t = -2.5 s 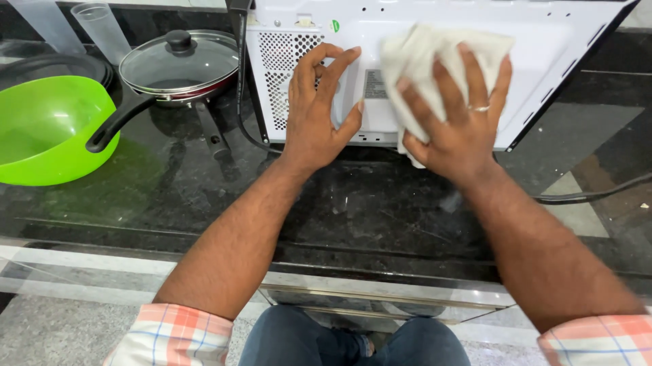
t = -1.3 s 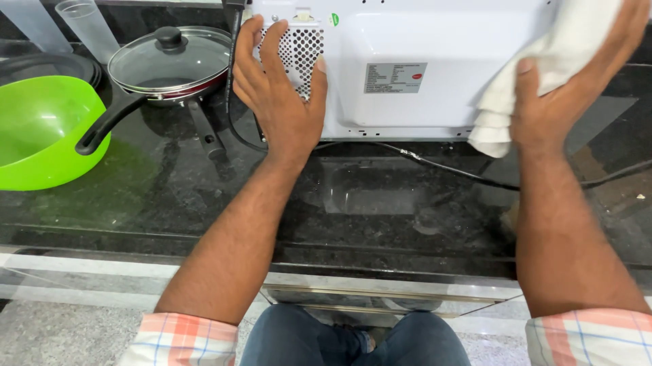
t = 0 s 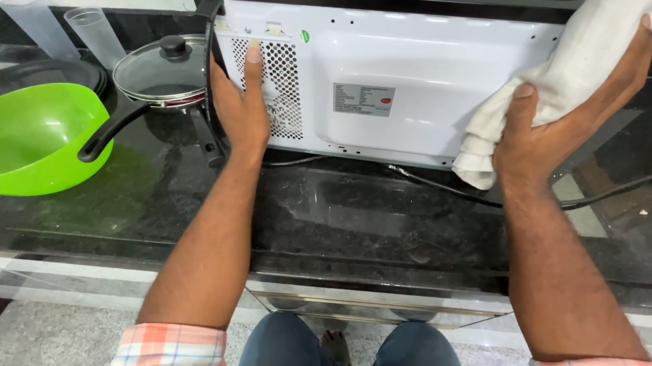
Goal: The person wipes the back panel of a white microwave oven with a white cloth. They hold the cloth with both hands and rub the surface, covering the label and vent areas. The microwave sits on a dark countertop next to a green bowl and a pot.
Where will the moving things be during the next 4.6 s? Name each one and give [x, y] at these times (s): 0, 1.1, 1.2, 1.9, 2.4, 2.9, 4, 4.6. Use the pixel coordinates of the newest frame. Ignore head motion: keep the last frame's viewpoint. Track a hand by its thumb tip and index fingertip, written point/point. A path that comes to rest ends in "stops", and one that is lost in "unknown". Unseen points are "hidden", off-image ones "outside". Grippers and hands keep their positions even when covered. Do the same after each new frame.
white cloth: [555, 86] [453, 82] [413, 90] [453, 77] [481, 72] [494, 63] [436, 95] [396, 122]
left hand: [247, 53]/[217, 40] [298, 71]/[198, 46] [307, 81]/[210, 46] [376, 137]/[349, 73] [374, 155]/[375, 79] [373, 154]/[383, 81] [367, 148]/[358, 70] [357, 148]/[347, 70]
right hand: [514, 100]/[632, 49] [426, 109]/[480, 41] [393, 123]/[415, 65] [414, 108]/[411, 63] [445, 100]/[464, 48] [446, 100]/[470, 40] [394, 137]/[398, 92] [383, 158]/[366, 139]

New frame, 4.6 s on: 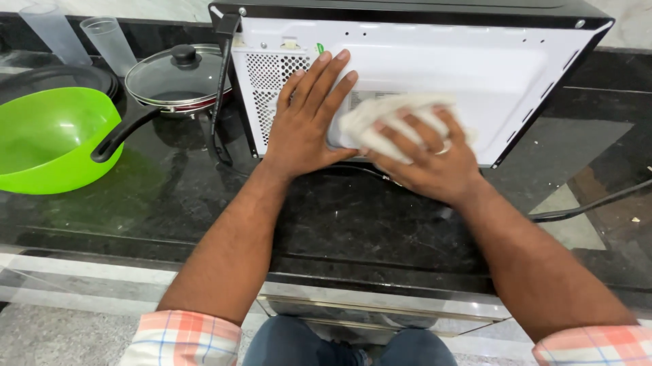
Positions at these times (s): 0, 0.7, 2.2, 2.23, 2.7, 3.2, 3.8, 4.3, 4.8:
white cloth: [399, 124] [473, 92] [284, 80] [281, 94] [270, 93] [266, 109] [287, 67] [273, 87] [275, 118]
black power cord: [217, 107] [217, 107] [199, 96] [197, 96] [194, 97] [192, 95] [196, 93] stops
left hand: [362, 150]/[352, 75] [362, 158]/[356, 75] [220, 93]/[214, 80] [219, 94]/[213, 80] [216, 94]/[211, 80] [205, 94]/[206, 81] [206, 93]/[209, 83] stops
right hand: [388, 160]/[371, 141] [440, 117]/[480, 68] [277, 107]/[234, 74] [270, 115]/[231, 87] [269, 112]/[224, 91] [255, 125]/[217, 105] [269, 90]/[240, 59] [273, 117]/[226, 89] [259, 144]/[233, 129]

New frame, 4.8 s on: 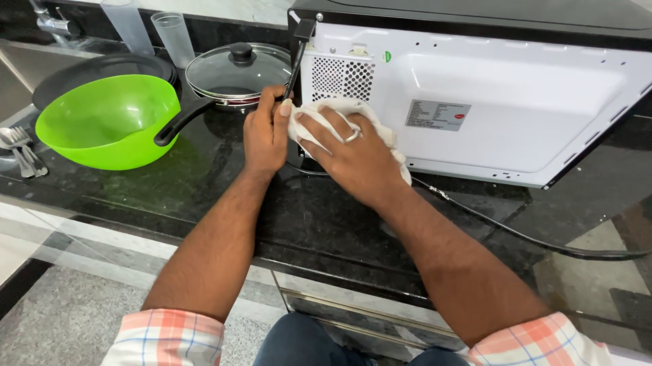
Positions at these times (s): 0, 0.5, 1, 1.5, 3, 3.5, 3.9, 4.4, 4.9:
white cloth: [346, 130] [351, 113] [358, 113] [352, 141] [366, 103] [356, 126] [361, 139] stops
right hand: [326, 153]/[305, 137] [342, 132]/[314, 109] [353, 133]/[319, 111] [341, 158]/[317, 154] [366, 125]/[322, 85] [350, 141]/[315, 122] [339, 150]/[325, 143] [336, 145]/[325, 137] [336, 151]/[325, 141]

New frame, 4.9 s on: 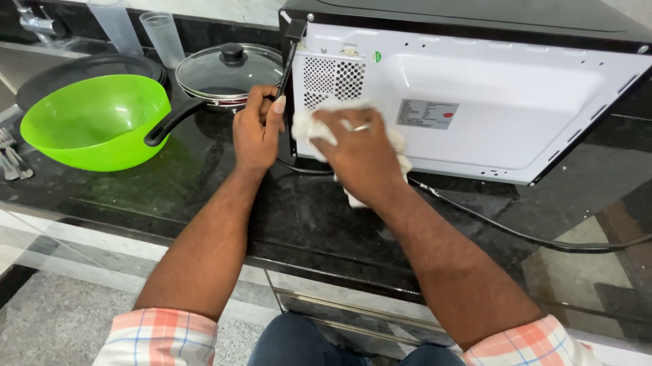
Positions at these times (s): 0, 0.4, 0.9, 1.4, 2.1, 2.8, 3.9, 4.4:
white cloth: [350, 137] [358, 123] [357, 105] [395, 74] [377, 107] [376, 114] [367, 99] [366, 77]
black power cord: [279, 96] [282, 95] [300, 108] stops
left hand: [279, 99]/[277, 94] [281, 99]/[280, 95] [288, 89]/[260, 71] [417, 178]/[411, 96] [373, 151]/[393, 121] [370, 153]/[395, 120] [359, 118]/[367, 88] [345, 105]/[368, 78]
right hand: [330, 150]/[318, 141] [344, 134]/[321, 109] [349, 127]/[334, 85] [420, 96]/[442, 71] [495, 104]/[514, 86] [491, 105]/[502, 89] [495, 108]/[500, 91] [493, 102]/[502, 89]

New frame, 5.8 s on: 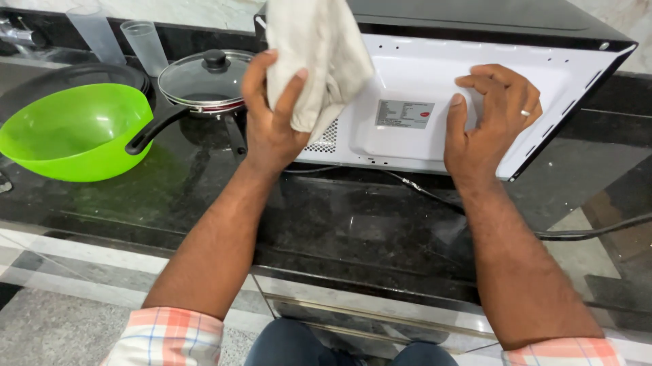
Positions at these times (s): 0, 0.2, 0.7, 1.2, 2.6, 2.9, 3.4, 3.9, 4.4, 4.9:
white cloth: [316, 61] [380, 75] [358, 64] [352, 63] [421, 35] [409, 61] [396, 102] [401, 93] [438, 96] [436, 102]
left hand: [331, 102]/[304, 74] [360, 133]/[376, 101] [342, 117]/[357, 84] [342, 113]/[345, 78] [392, 103]/[414, 35] [367, 114]/[385, 63] [362, 105]/[330, 64] [362, 119]/[360, 73] [384, 140]/[383, 87] [384, 160]/[378, 90]
right hand: [456, 99]/[460, 88] [454, 95]/[460, 85] [444, 96]/[480, 55] [409, 106]/[456, 51] [425, 107]/[454, 75] [502, 81]/[544, 46] [381, 143]/[401, 86] [374, 127]/[375, 93] [405, 122]/[428, 95] [408, 131]/[432, 90]

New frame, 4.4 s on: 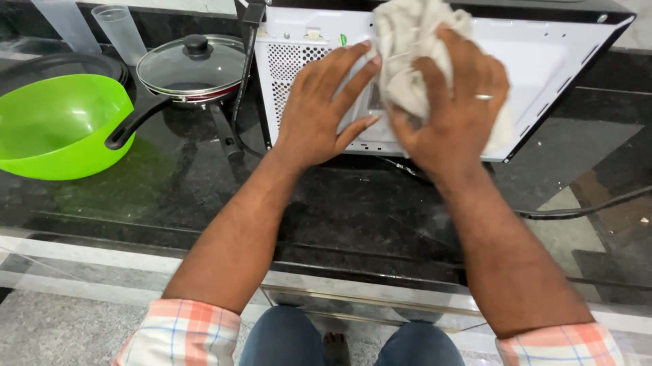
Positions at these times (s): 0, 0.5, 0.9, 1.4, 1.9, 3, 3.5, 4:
white cloth: [433, 69] [430, 76] [478, 74] [469, 74] [424, 87] [461, 49] outside outside
left hand: [377, 119]/[374, 60] [377, 140]/[369, 65] [378, 148]/[368, 59] [378, 150]/[370, 62] [377, 146]/[367, 63] [361, 89]/[329, 10] outside outside
right hand: [398, 98]/[422, 68] [402, 108]/[427, 62] [465, 104]/[485, 50] [447, 94]/[466, 62] [397, 113]/[417, 80] [433, 71]/[453, 40] outside outside

